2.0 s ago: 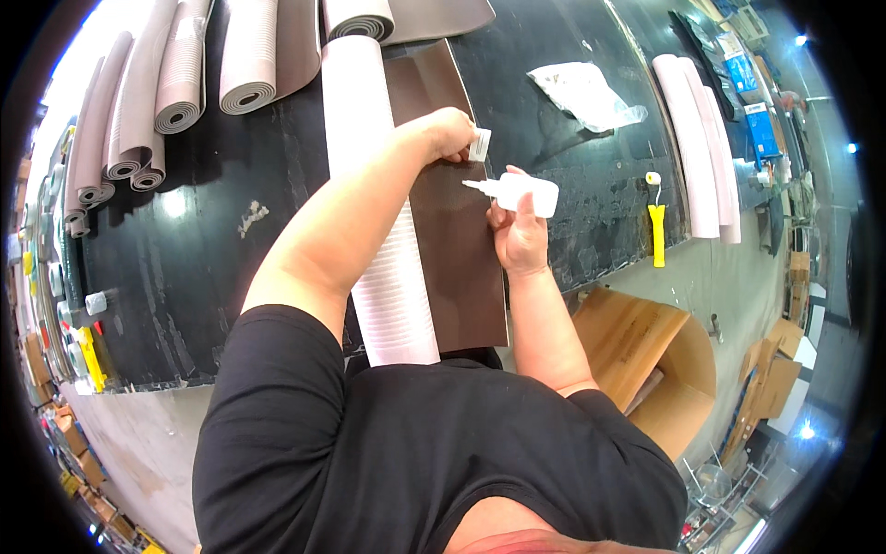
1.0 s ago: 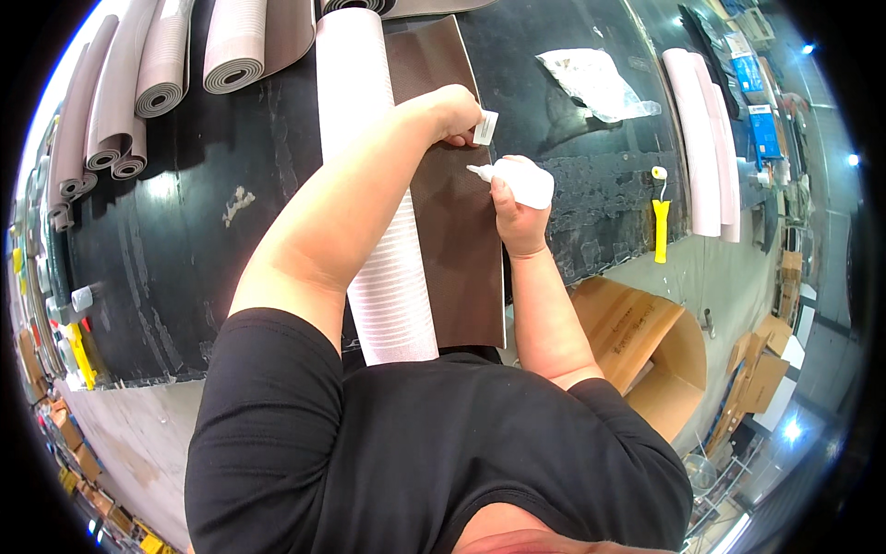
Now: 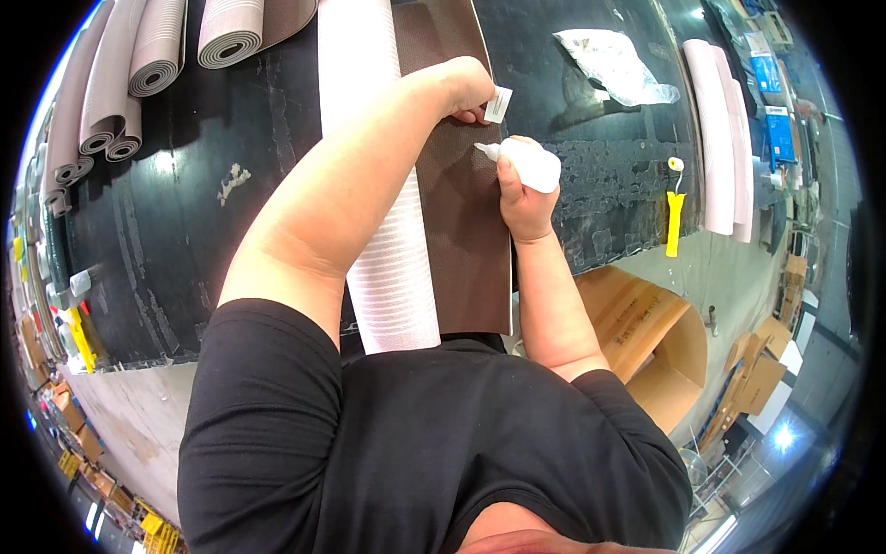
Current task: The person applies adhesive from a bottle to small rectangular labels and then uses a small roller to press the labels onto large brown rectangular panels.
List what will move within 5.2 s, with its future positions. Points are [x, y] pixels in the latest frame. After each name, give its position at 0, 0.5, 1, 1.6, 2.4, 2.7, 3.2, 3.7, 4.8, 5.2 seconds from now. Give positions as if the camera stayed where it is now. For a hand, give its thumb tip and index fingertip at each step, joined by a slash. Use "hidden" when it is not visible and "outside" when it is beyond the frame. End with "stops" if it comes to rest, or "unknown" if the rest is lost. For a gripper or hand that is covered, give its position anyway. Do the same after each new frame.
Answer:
white glue bottle: [529, 163] [529, 167] [530, 177] [531, 162] [535, 164] [537, 166] [538, 173] [537, 185] [532, 203] [526, 197]
right hand: [500, 159]/[504, 147] [498, 161]/[504, 150] [502, 172]/[505, 163] [503, 157]/[505, 147] [506, 156]/[510, 149] [504, 158]/[509, 151] [505, 163]/[512, 155] [506, 178]/[512, 170] [503, 192]/[514, 178] [497, 192]/[513, 174]

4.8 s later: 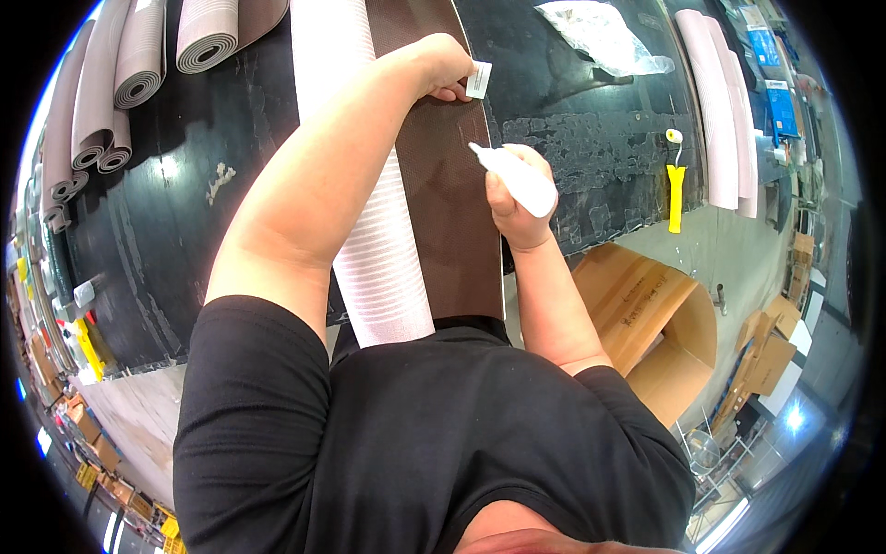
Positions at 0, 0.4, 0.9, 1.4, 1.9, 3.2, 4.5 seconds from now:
white glue bottle: [521, 180] [513, 175] [525, 169] [543, 173] [521, 166] [522, 148] hidden
right hand: [489, 171]/[500, 156] [483, 171]/[499, 151] [494, 165]/[504, 151] [507, 168]/[506, 158] [487, 164]/[497, 150] [492, 141]/[493, 135] [584, 133]/[585, 114]

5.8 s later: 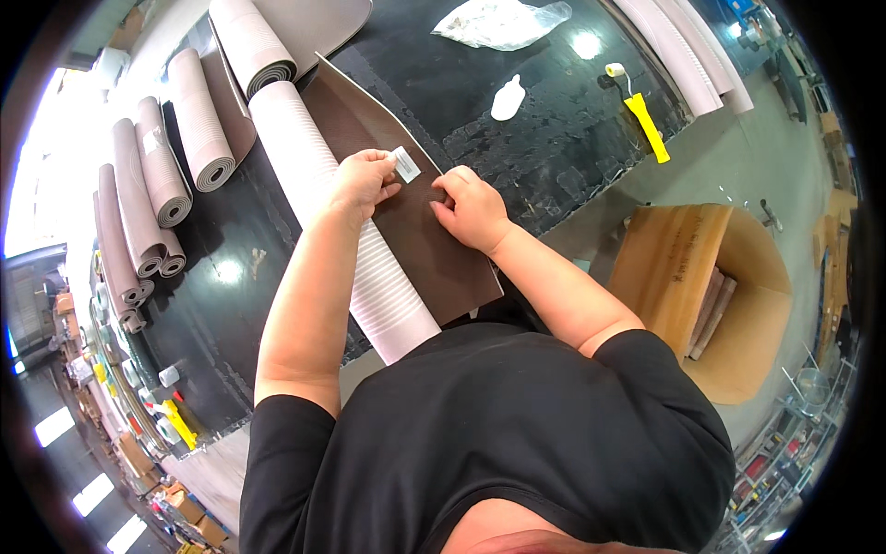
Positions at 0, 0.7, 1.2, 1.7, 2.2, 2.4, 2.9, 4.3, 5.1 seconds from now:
small yellow-handled roller: [641, 115] [641, 115] [641, 115] [641, 115] [641, 115] [641, 115] [637, 108] [457, 194] [465, 214]
left hand: [395, 156]/[399, 160] [401, 158]/[400, 161] [402, 159]/[398, 162] [409, 159]/[400, 162] [404, 145]/[380, 143] [401, 140]/[390, 136] [392, 138]/[411, 121] [410, 127]/[417, 99] [406, 127]/[418, 100]
right hand: [436, 208]/[437, 193] [429, 196]/[417, 178] [428, 195]/[421, 175] [427, 196]/[421, 173] [427, 197]/[423, 174] [429, 197]/[424, 175] [612, 124]/[636, 104] [457, 228]/[454, 186] [473, 248]/[467, 206]

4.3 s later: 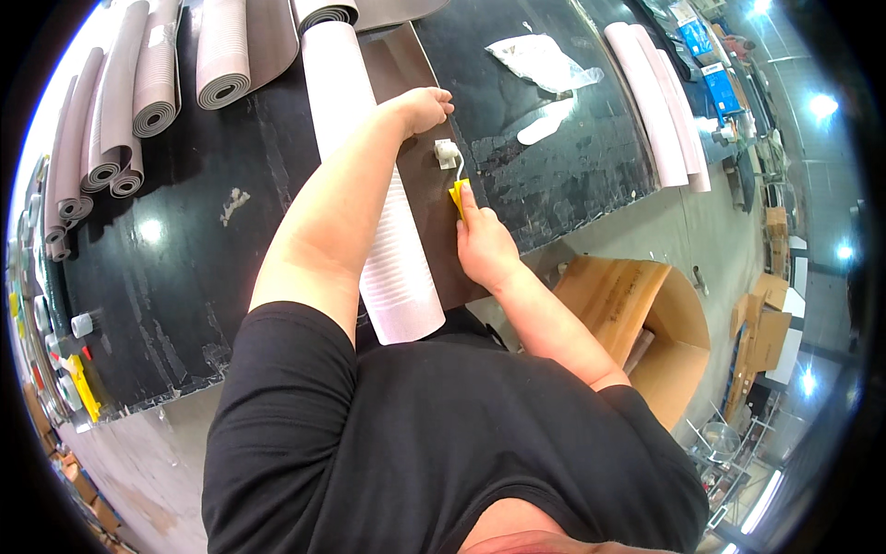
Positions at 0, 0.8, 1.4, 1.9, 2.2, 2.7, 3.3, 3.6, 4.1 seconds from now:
small yellow-handled roller: [461, 195] [467, 215] [466, 197] [465, 188] [461, 180] [470, 177] [461, 175] [467, 196] [477, 212]
right hand: [460, 226]/[466, 186] [477, 246]/[475, 208] [475, 227]/[475, 191] [477, 214]/[472, 180] [470, 207]/[471, 173] [471, 207]/[481, 167] [466, 203]/[468, 169] [471, 225]/[471, 186] [484, 241]/[482, 204]

